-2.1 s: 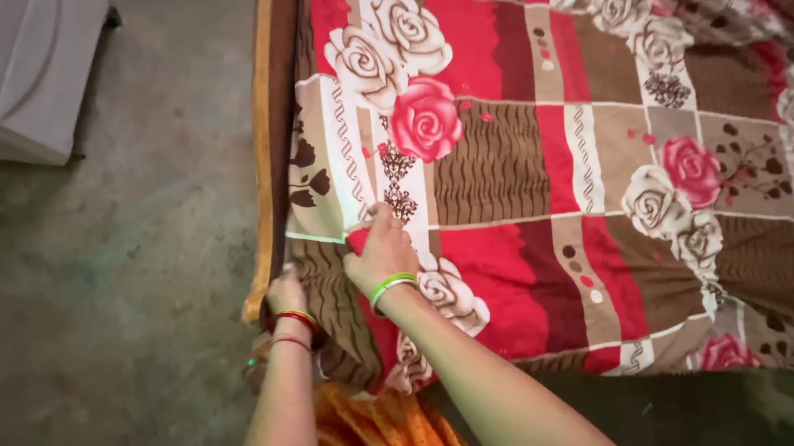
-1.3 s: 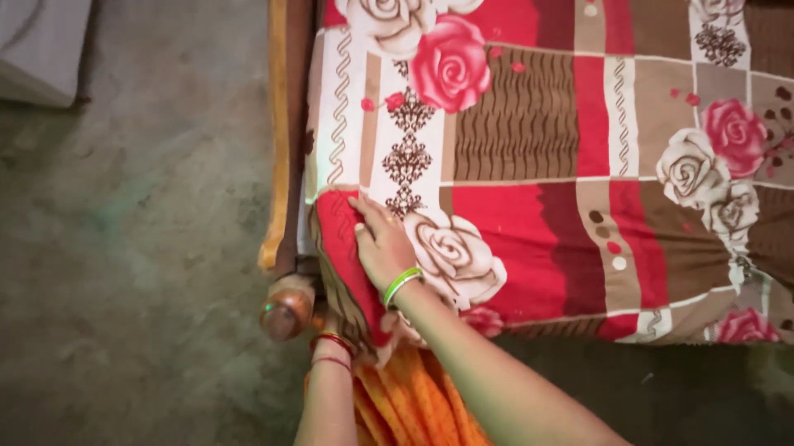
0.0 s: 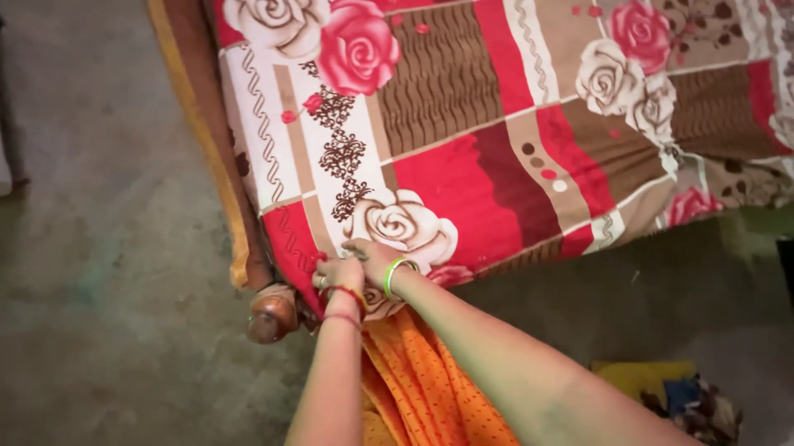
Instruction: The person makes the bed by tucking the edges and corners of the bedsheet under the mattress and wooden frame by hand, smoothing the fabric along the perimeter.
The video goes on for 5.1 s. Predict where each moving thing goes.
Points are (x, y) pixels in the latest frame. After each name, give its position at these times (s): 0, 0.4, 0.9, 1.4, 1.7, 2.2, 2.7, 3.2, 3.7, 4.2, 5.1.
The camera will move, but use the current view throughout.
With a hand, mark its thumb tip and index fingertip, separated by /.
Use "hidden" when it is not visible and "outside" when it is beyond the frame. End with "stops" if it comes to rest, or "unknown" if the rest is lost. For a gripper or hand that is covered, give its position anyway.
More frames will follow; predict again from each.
red and brown floral bedsheet: (496, 130) (475, 17) (475, 17) (475, 17) (475, 17) (475, 17) (475, 17) (475, 17) (710, 77) (684, 89) outside
left hand: (350, 258)/(326, 258) (390, 228)/(391, 232) (607, 209)/(606, 214) (738, 191)/(736, 191) (792, 147)/(786, 152) outside outside (788, 129)/(765, 131) (729, 182)/(703, 193) (702, 205)/(695, 214) outside
right hand: (353, 261)/(346, 246) (422, 237)/(424, 225) (627, 222)/(624, 218) (726, 193)/(720, 186) outside outside outside outside outside/(792, 165) (758, 178)/(752, 177) outside

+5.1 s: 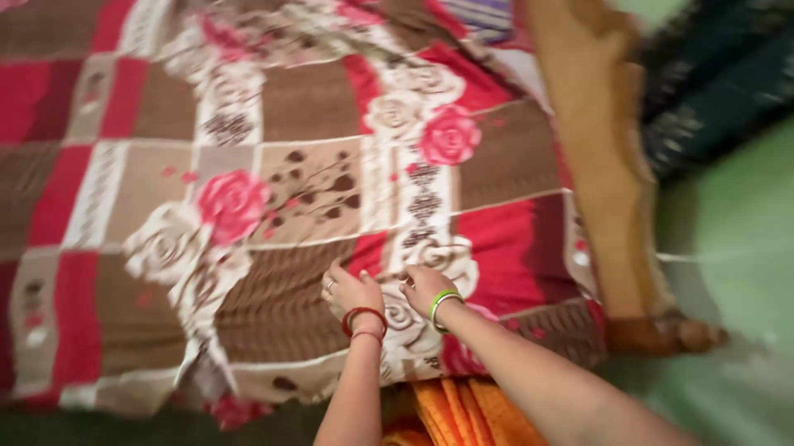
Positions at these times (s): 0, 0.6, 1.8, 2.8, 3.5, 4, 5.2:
red and brown floral bedsheet: (285, 198) (285, 198) (285, 198) (285, 198) (285, 198) (410, 42) (419, 31)
left hand: (363, 273)/(337, 260) (538, 228)/(526, 206) (559, 254)/(565, 221) (456, 179)/(454, 157) (482, 86)/(466, 62) (489, 81)/(460, 57) (490, 81)/(456, 67)
right hand: (401, 287)/(407, 281) (548, 261)/(550, 257) (570, 256)/(588, 233) (465, 174)/(476, 156) (489, 74)/(496, 54) (475, 54)/(488, 38) (472, 56)/(486, 38)

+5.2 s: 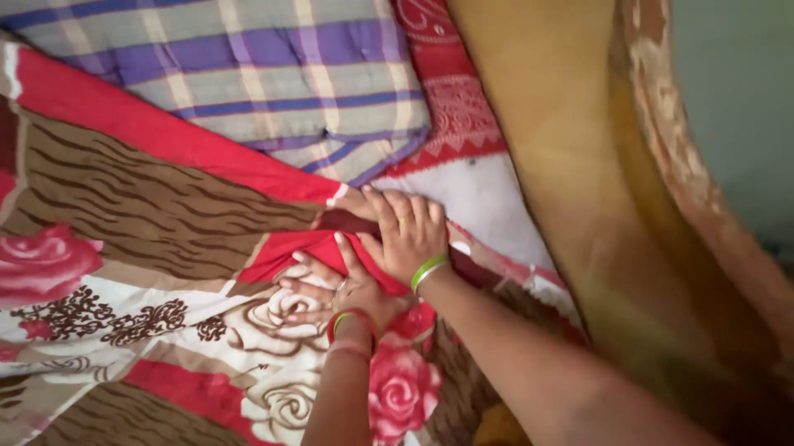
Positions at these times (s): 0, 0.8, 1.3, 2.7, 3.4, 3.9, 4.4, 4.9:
red and brown floral bedsheet: (211, 285) (224, 303) (301, 331) (370, 204) (372, 202) (394, 210) (396, 225) (430, 296)
left hand: (424, 290)/(331, 233) (422, 292)/(331, 233) (315, 209)/(262, 123) (412, 16)/outside (454, 127)/(478, 97) (460, 137)/(484, 108) (462, 134)/(480, 106) (491, 231)/(510, 204)
right hand: (360, 234)/(370, 186) (371, 232)/(380, 214) (416, 208)/(421, 158) (418, 168)/(498, 114) (431, 162)/(485, 109) (418, 171)/(493, 117) (410, 170)/(489, 117) (498, 259)/(539, 246)

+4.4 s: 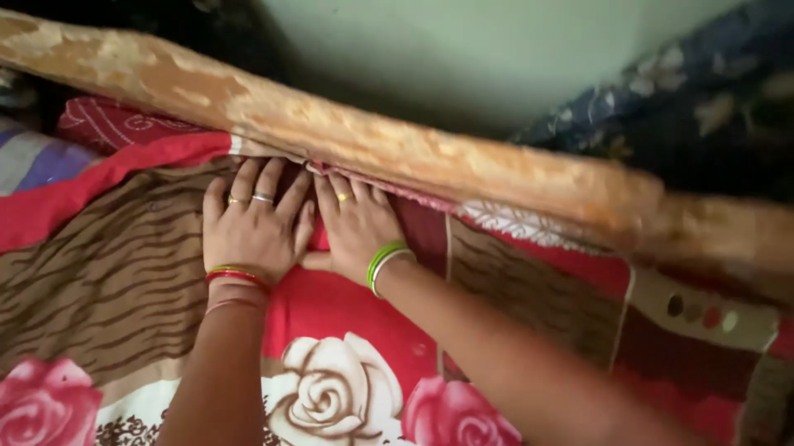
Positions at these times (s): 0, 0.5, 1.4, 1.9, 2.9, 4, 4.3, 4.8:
red and brown floral bedsheet: (323, 316) (408, 344) (434, 351) (448, 352) (252, 386) (190, 288) (178, 305) (215, 283)
left hand: (307, 204)/(301, 170) (404, 252)/(400, 216) (442, 223)/(409, 193) (437, 226)/(415, 200) (186, 263)/(156, 248) (93, 129)/outside (146, 178)/(132, 152) (170, 135)/(173, 119)
right hand: (303, 260)/(323, 166) (428, 270)/(451, 230) (447, 299)/(476, 242) (463, 276)/(492, 233) (219, 296)/(209, 269) (138, 153)/(140, 118) (156, 181)/(177, 165) (190, 164)/(217, 128)

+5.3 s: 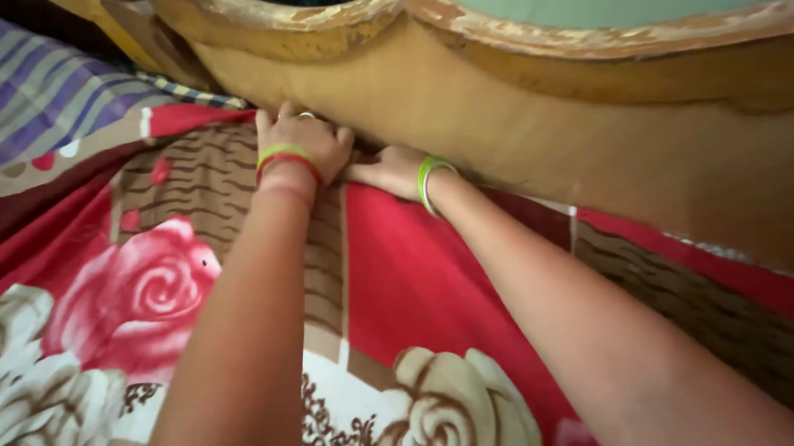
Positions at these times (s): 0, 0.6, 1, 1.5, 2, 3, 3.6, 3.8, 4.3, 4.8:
red and brown floral bedsheet: (341, 291) (220, 334) (160, 325) (77, 314) (39, 276) (42, 268) (0, 290) (11, 290) (22, 299) (44, 212)
left hand: (344, 131)/(328, 135) (261, 193)/(217, 162) (158, 195)/(134, 183) (168, 178)/(140, 142) (154, 157)/(131, 131) (148, 149)/(132, 125) (153, 163)/(133, 134) (132, 158)/(115, 125) (44, 180)/(49, 160) (11, 18)/(4, 17)
right hand: (343, 172)/(373, 182) (350, 158)/(367, 160) (217, 213)/(199, 165) (164, 170)/(134, 124) (171, 168)/(155, 132) (187, 172)/(168, 140) (158, 171)/(154, 138) (142, 154)/(133, 126) (136, 116)/(144, 112) (105, 75)/(121, 41)

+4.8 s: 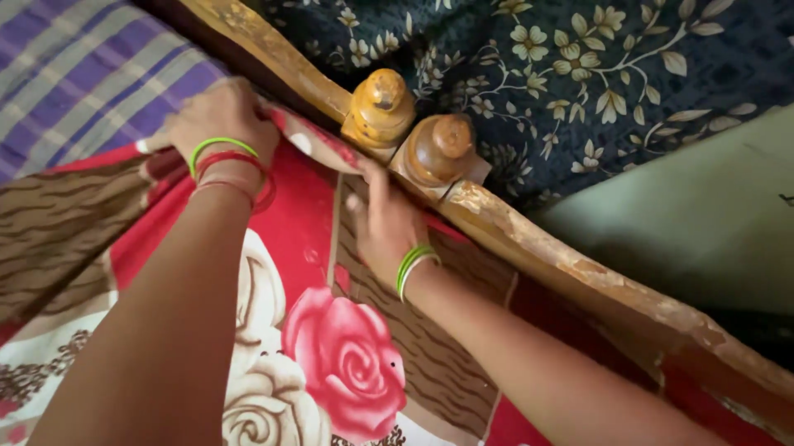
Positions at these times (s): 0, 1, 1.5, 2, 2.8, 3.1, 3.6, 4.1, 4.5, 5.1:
red and brown floral bedsheet: (298, 304) (319, 302) (331, 296) (332, 306) (318, 321) (325, 319) (327, 315) (323, 310) (309, 298) (251, 287)
left hand: (262, 116)/(250, 109) (348, 177)/(335, 140) (344, 155)/(336, 135) (332, 128)/(320, 113) (315, 143)/(303, 145) (310, 143)/(294, 150) (311, 140)/(294, 146) (319, 134)/(304, 140) (338, 143)/(325, 147) (213, 197)/(196, 153)
right hand: (356, 200)/(365, 165) (325, 234)/(356, 174) (329, 231)/(355, 179) (370, 248)/(382, 202) (386, 196)/(393, 197) (412, 229)/(413, 205) (403, 258)/(417, 236) (353, 244)/(384, 210) (310, 243)/(322, 191) (304, 223)/(303, 176)

